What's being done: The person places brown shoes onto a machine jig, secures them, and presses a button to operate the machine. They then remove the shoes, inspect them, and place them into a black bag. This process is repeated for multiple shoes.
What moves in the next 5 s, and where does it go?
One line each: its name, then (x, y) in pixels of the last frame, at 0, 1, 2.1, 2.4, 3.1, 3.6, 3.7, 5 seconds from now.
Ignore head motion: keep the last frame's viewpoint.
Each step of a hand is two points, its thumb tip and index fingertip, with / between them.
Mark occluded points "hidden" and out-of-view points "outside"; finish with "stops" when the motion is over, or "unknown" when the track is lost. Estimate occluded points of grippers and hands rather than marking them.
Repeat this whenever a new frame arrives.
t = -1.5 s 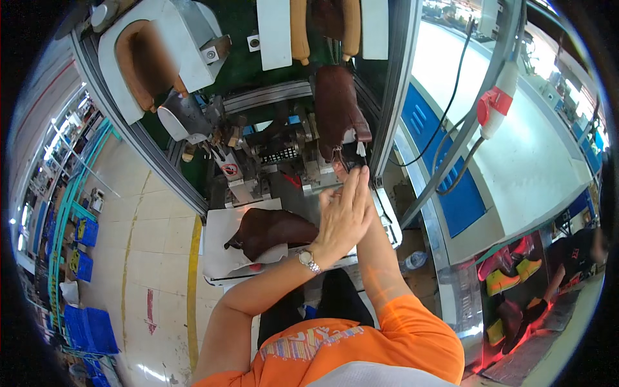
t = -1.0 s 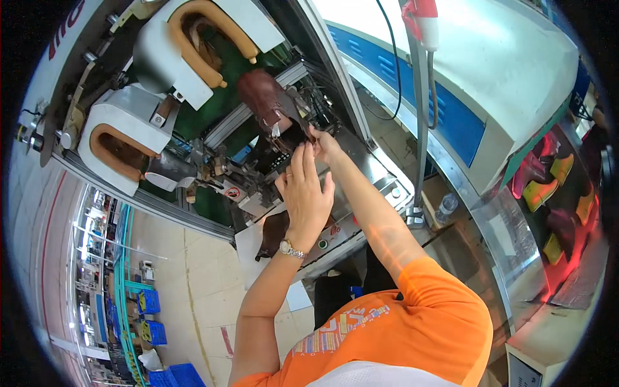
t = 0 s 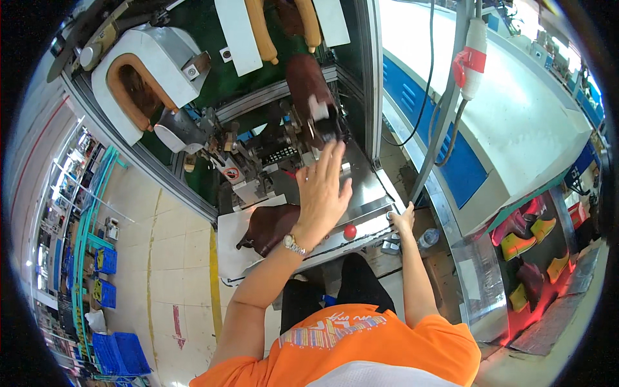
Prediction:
brown leather boot upper: (269, 228) (269, 228) (267, 229) (197, 246) (169, 157) (186, 144) (178, 149) (178, 140)
left hand: (347, 180)/(339, 143) (321, 132)/(313, 116) (238, 252)/(236, 245) (203, 250)/(203, 239) (167, 137)/(171, 135) (170, 123)/(176, 118) (166, 141)/(165, 135) (199, 184)/(194, 160)
right hand: (391, 213)/(411, 201) (400, 212)/(408, 201) (267, 205)/(277, 198) (246, 194)/(244, 193) (202, 112)/(200, 107) (207, 95)/(207, 93) (209, 110)/(212, 103) (242, 156)/(239, 160)

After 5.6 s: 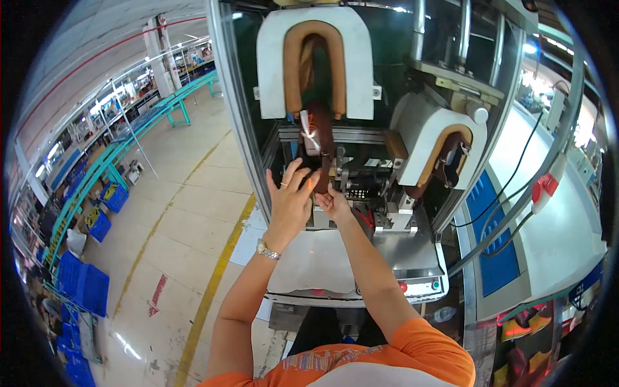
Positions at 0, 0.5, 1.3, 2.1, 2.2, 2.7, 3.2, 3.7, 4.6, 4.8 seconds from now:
brown leather boot upper: (443, 164) (443, 164) (443, 164) (443, 164) (443, 164) (443, 164) (443, 164) (443, 164) (442, 179) (457, 225)
brown leather boot upper: hidden hidden hidden hidden hidden (516, 355) (516, 355) (519, 352) (384, 244) (379, 244)
left hand: (304, 196)/(318, 175) (257, 287)/(246, 278) (274, 283)/(260, 282) (263, 286)/(254, 281) (263, 285)/(254, 279) (258, 291)/(249, 285) (242, 286)/(248, 284) (249, 291)/(248, 288) (380, 284)/(385, 267) (431, 287)/(424, 250)
right hand: (329, 184)/(323, 186) (361, 228)/(361, 223) (411, 265)/(413, 261) (420, 285)/(421, 282) (418, 285)/(419, 282) (425, 284)/(421, 285) (504, 376)/(506, 376) (536, 347)/(537, 344) (480, 200)/(485, 186) (503, 231)/(503, 226)

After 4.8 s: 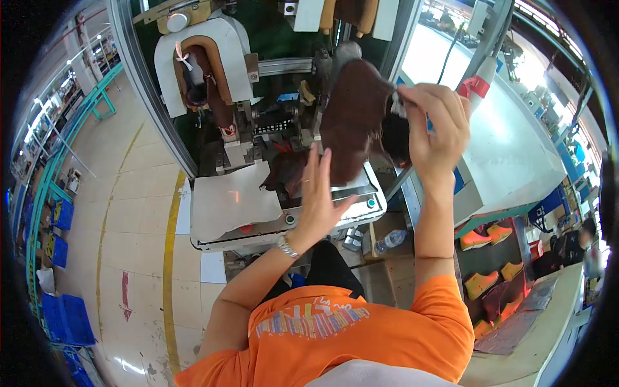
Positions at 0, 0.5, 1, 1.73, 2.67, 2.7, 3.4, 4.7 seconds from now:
brown leather boot upper: (358, 116) (361, 228) (472, 278) hidden (500, 240) stops
brown leather boot upper: (288, 169) (288, 169) (288, 169) (288, 169) (287, 165) (287, 160) (370, 126) (341, 88)
left hand: (353, 196)/(329, 154) (369, 236)/(372, 226) (362, 267)/(364, 264) (327, 249)/(331, 242) (296, 243)/(302, 235) (294, 240)/(301, 233) (315, 99)/(322, 99) (353, 141)/(358, 117)
right hand: (410, 105)/(405, 95) (416, 271)/(408, 261) (482, 268)/(484, 264) (397, 231)/(395, 227) (306, 158)/(308, 153) (312, 157)/(314, 152) (394, 100)/(385, 98) (349, 138)/(333, 130)

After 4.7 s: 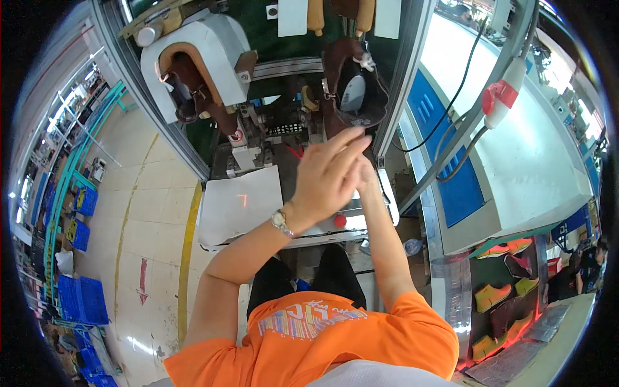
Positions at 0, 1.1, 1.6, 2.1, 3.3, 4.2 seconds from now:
brown leather boot upper: (350, 92) (344, 87) (338, 81) (344, 80) (333, 61) (341, 73)
left hand: (349, 158)/(353, 133) (337, 167)/(351, 138) (342, 165)/(348, 133) (354, 158)/(354, 131) (337, 120)/(338, 90) (335, 123)/(340, 91)
right hand: (359, 147)/(343, 137) (341, 129)/(332, 126) (342, 126)/(332, 127) (344, 133)/(340, 129) (395, 210)/(402, 215) (397, 210)/(399, 215)

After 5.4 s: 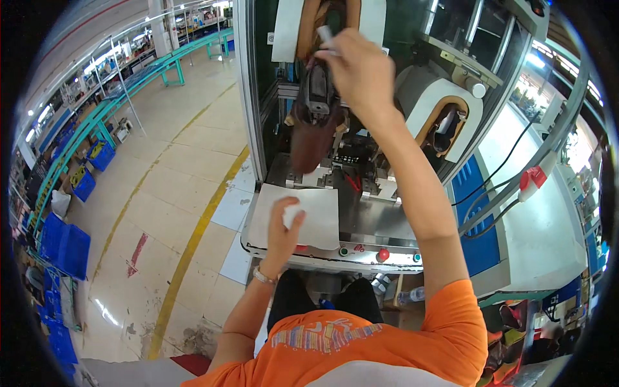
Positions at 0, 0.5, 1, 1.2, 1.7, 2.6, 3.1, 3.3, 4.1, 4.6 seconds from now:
brown leather boot upper: (315, 116) (394, 221) (430, 326) (475, 324) (495, 311) stops
brown leather boot upper: hidden hidden (501, 347) (496, 350) (488, 353) (486, 341) (424, 251) (416, 238) (352, 223) (346, 221)
left hand: (299, 211)/(294, 201) (375, 241)/(380, 225) (434, 311)/(436, 317) (424, 303)/(426, 303) (362, 285)/(363, 282) (457, 298)/(452, 316) (407, 238)/(411, 230) (399, 221)/(402, 210) (341, 213)/(344, 215) (325, 225)/(328, 222)
right hand: (332, 55)/(335, 46) (463, 195)/(475, 185) (454, 332)/(455, 324) (500, 329)/(500, 326) (463, 360)/(470, 362) (485, 347)/(490, 332) (455, 273)/(445, 271) (406, 244)/(391, 238) (426, 300)/(424, 296) (467, 365)/(470, 365)

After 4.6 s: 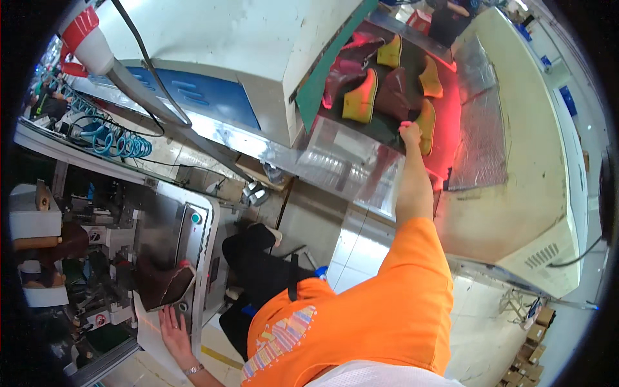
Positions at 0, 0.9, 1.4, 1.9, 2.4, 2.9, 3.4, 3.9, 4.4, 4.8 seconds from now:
brown leather boot upper: (397, 95) (386, 135) (179, 324) outside (73, 349) (66, 321) (72, 350) (65, 340) (62, 336) (65, 345)
left hand: (161, 320)/(160, 309) (251, 269)/(249, 248) (145, 318)/(160, 307) outside unknown
right hand: (400, 130)/(404, 125) (406, 97)/(401, 77) (177, 278)/(154, 256) (96, 365)/(101, 360) unknown

